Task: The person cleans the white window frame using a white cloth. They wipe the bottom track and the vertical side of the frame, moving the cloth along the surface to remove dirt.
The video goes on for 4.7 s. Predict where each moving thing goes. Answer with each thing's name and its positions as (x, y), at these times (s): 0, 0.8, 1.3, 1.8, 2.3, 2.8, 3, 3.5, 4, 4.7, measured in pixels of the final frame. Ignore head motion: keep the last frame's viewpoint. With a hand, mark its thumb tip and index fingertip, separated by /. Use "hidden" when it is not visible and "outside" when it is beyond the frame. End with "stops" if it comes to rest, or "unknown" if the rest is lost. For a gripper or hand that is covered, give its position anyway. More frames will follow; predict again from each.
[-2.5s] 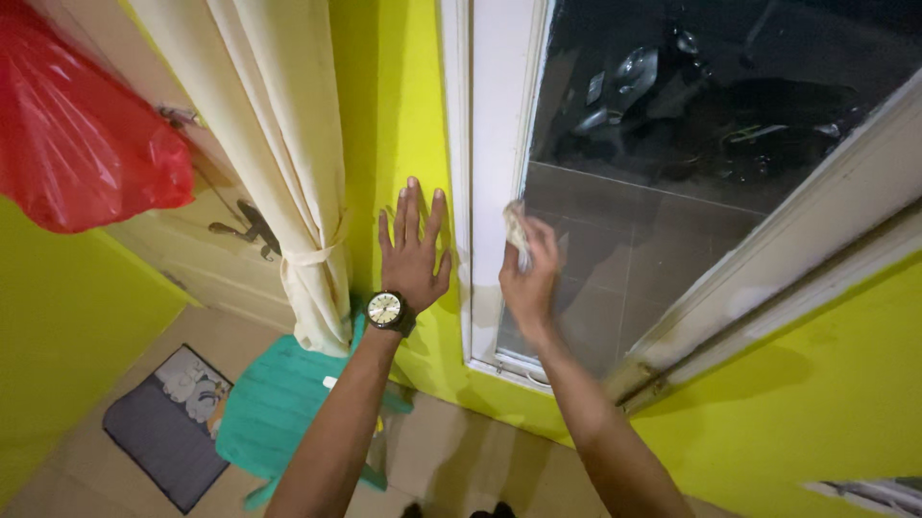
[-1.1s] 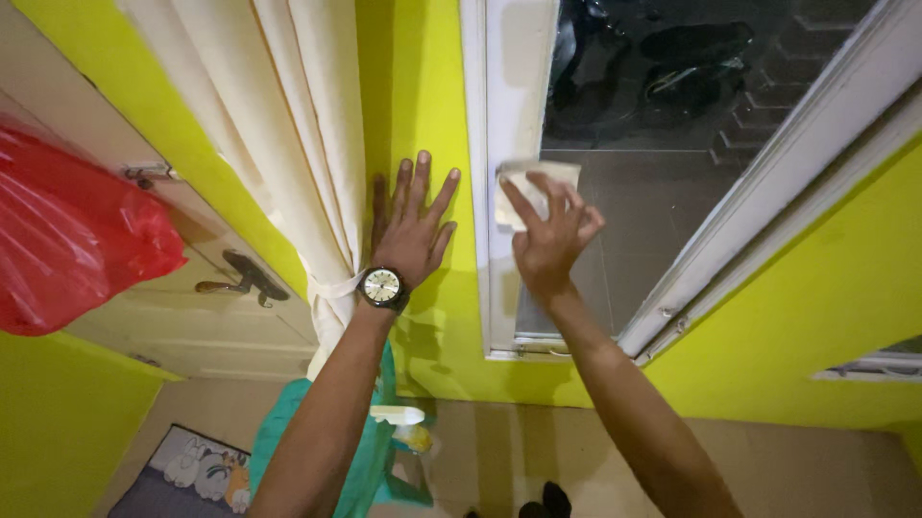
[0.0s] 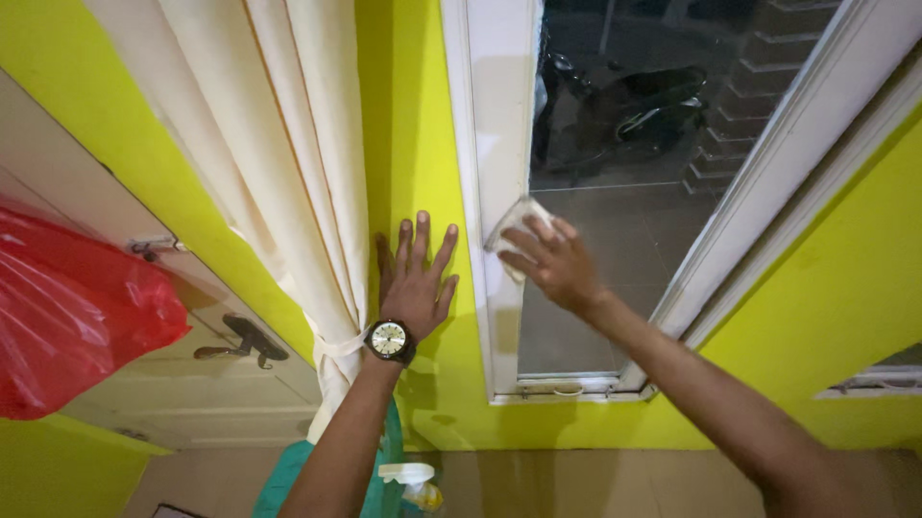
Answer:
white cleaning cloth: (519, 235) (530, 180) (515, 164) (508, 170) (503, 189) (497, 194) (493, 186) (496, 180) (509, 160) (520, 174)
right hand: (517, 257)/(498, 253) (532, 209)/(515, 199) (524, 193)/(510, 187) (509, 196)/(500, 194) (504, 218)/(493, 218) (494, 219)/(488, 217) (497, 210)/(489, 214) (499, 209)/(491, 208) (514, 192)/(502, 190) (513, 198)/(501, 196)

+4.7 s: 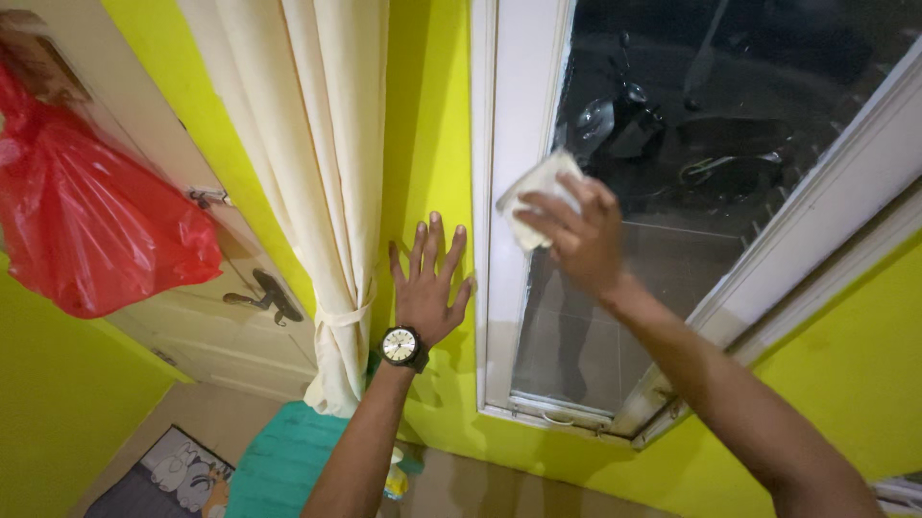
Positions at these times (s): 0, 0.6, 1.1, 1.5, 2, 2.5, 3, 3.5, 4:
white cleaning cloth: (540, 197) (533, 194) (529, 198) (518, 263) (526, 298) (540, 282) (535, 299) (537, 347) (530, 367)
left hand: (468, 280)/(459, 228) (459, 281)/(454, 229) (454, 279)/(453, 231) (457, 281)/(454, 231) (465, 308)/(464, 248) (479, 351)/(469, 291) (477, 369)/(465, 313) (489, 381)/(464, 344) (511, 371)/(508, 373)
right hand: (529, 218)/(518, 214) (544, 214)/(506, 198) (539, 222)/(505, 194) (528, 274)/(498, 252) (536, 326)/(507, 293) (549, 314)/(525, 277) (541, 333)/(520, 296) (529, 359)/(531, 350) (529, 367)/(544, 367)

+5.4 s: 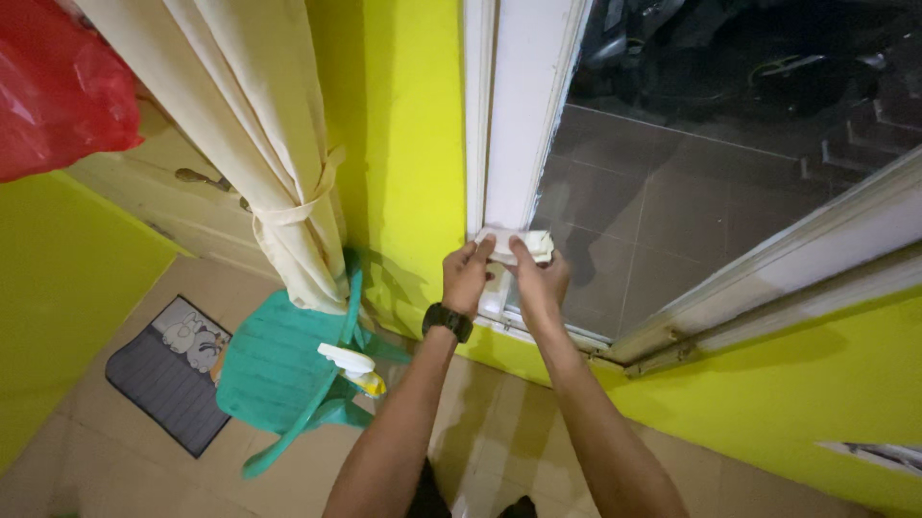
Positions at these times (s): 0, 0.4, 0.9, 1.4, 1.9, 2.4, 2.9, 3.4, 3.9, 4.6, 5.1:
white cleaning cloth: (516, 246) (519, 241) (513, 265) (518, 249) (514, 236) (521, 185) (517, 199) (523, 175) (515, 228) (522, 202) (534, 207)
left hand: (490, 239)/(498, 251) (492, 243)/(499, 241) (491, 260)/(497, 272) (490, 253)/(500, 250) (487, 231)/(495, 249) (484, 175)/(500, 195) (486, 200)/(496, 201) (488, 171)/(500, 177) (486, 220)/(495, 233) (485, 207)/(498, 205) (493, 227)/(506, 228)
right hand: (515, 240)/(522, 238) (516, 243)/(530, 240) (514, 261)/(518, 261) (518, 250)/(528, 248) (513, 232)/(522, 231) (518, 179)/(532, 172) (512, 199)/(530, 193) (520, 171)/(537, 164) (514, 223)/(526, 222) (522, 193)/(532, 191) (535, 204)/(542, 201)

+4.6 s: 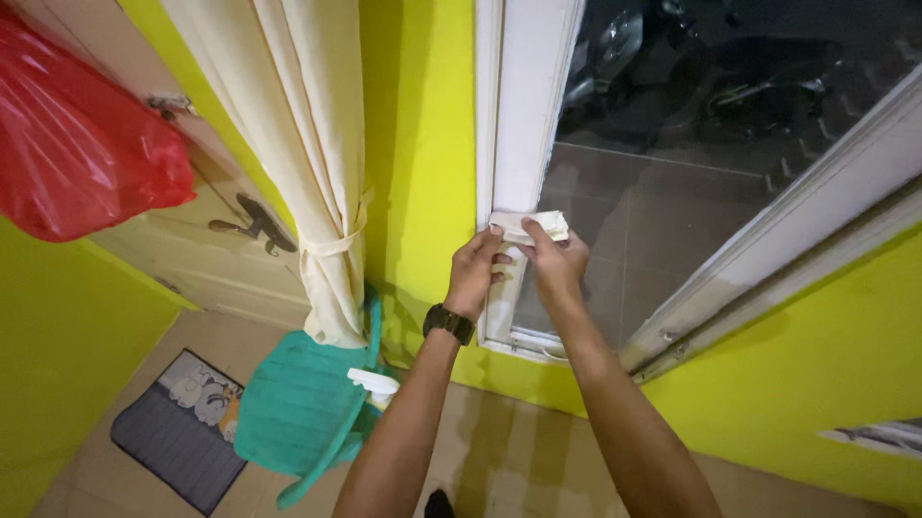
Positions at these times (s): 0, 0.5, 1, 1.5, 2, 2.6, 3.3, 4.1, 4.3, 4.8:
white cleaning cloth: (529, 227) (539, 231) (557, 158) (545, 96) (520, 193) (524, 204) (570, 265) (569, 237) (565, 262) (565, 253)
left hand: (499, 234)/(508, 233) (508, 250)/(517, 250) (503, 241)/(513, 237) (451, 211)/(424, 152) (432, 211)/(428, 126) (436, 210)/(431, 124) (523, 312)/(506, 297) (508, 356)/(491, 339) stops
right hand: (529, 220)/(536, 218) (540, 229)/(545, 226) (561, 153)/(563, 150) (559, 139)/(518, 96) (526, 211)/(498, 192) (527, 227)/(500, 205) (572, 271)/(573, 256) (568, 249)/(572, 224) (565, 268)/(568, 244) (561, 261)/(567, 235)

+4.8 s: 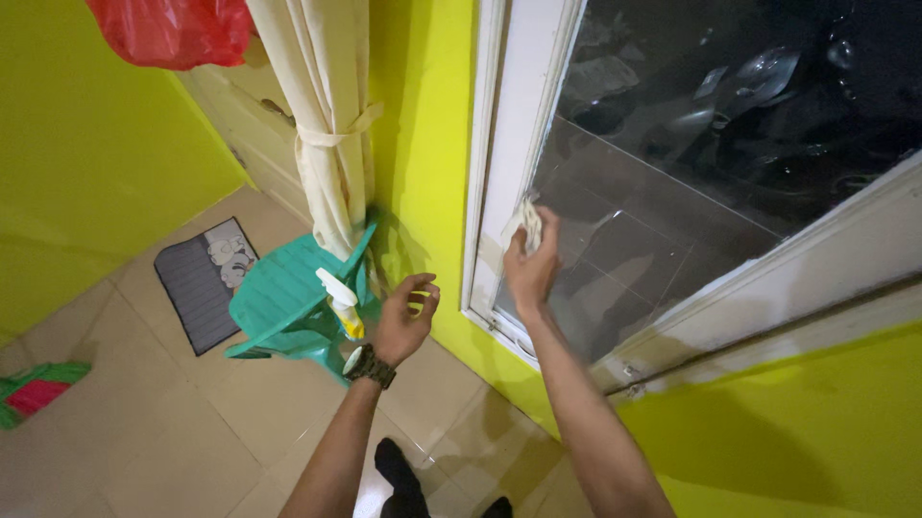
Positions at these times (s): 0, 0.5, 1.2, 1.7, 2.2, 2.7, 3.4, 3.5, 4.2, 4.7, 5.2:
white cleaning cloth: (529, 224) (534, 185) (542, 170) (532, 165) (528, 180) (526, 188) (521, 209) (514, 221) (489, 206) (539, 162) (552, 128)
left hand: (436, 294)/(433, 275) (437, 290)/(432, 273) (442, 285)/(438, 267) (442, 282)/(438, 265) (440, 279)/(437, 261) (441, 277)/(438, 259) (463, 272)/(462, 259) (482, 269)/(479, 260) (495, 214)/(480, 200) (519, 197)/(557, 178) (527, 168)/(561, 153)
right hand: (522, 231)/(537, 207) (528, 202)/(541, 174) (538, 179)/(550, 148) (525, 182)/(538, 151) (523, 191)/(534, 161) (522, 195)/(536, 180) (521, 209)/(542, 191) (520, 215)/(542, 203) (515, 240)/(518, 236) (537, 267)/(539, 268) (544, 297)/(544, 297)

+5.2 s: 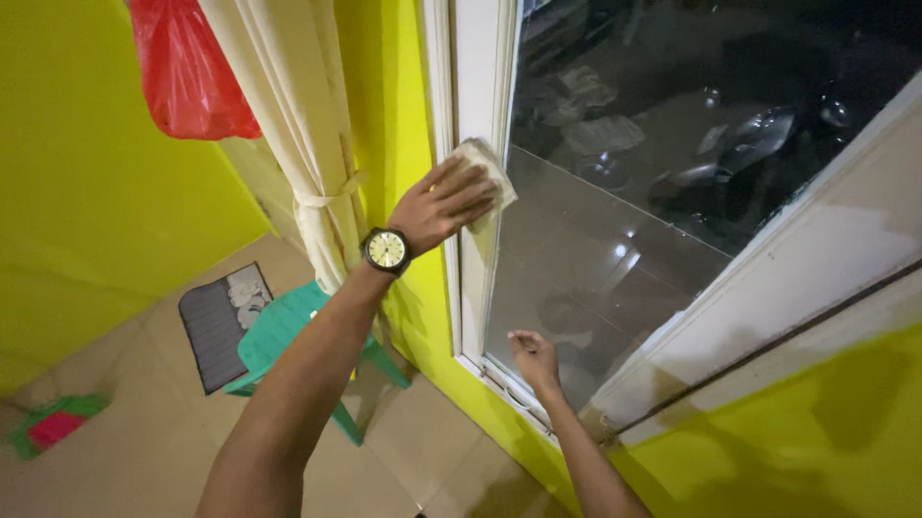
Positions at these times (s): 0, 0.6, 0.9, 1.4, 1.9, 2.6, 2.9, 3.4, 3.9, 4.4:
white cleaning cloth: (483, 180) (486, 174) (483, 198) (495, 213) (449, 240) (494, 189) (476, 185) (482, 197) (477, 228) (477, 240)
left hand: (463, 213)/(492, 200) (466, 211)/(491, 200) (471, 226)/(488, 216) (475, 229)/(503, 213) (446, 247)/(439, 233) (440, 275)/(415, 249) (422, 282)/(403, 259) (416, 285)/(400, 262) (420, 293)/(410, 264) (418, 231)/(396, 158)
right hand: (511, 337)/(513, 338) (474, 316)/(475, 312) (474, 307)/(474, 305) (473, 294)/(472, 289) (471, 274)/(466, 262) (490, 204)/(497, 167) (474, 211)/(477, 169) (481, 219)/(486, 183) (476, 244)/(478, 210) (478, 253)/(479, 220)

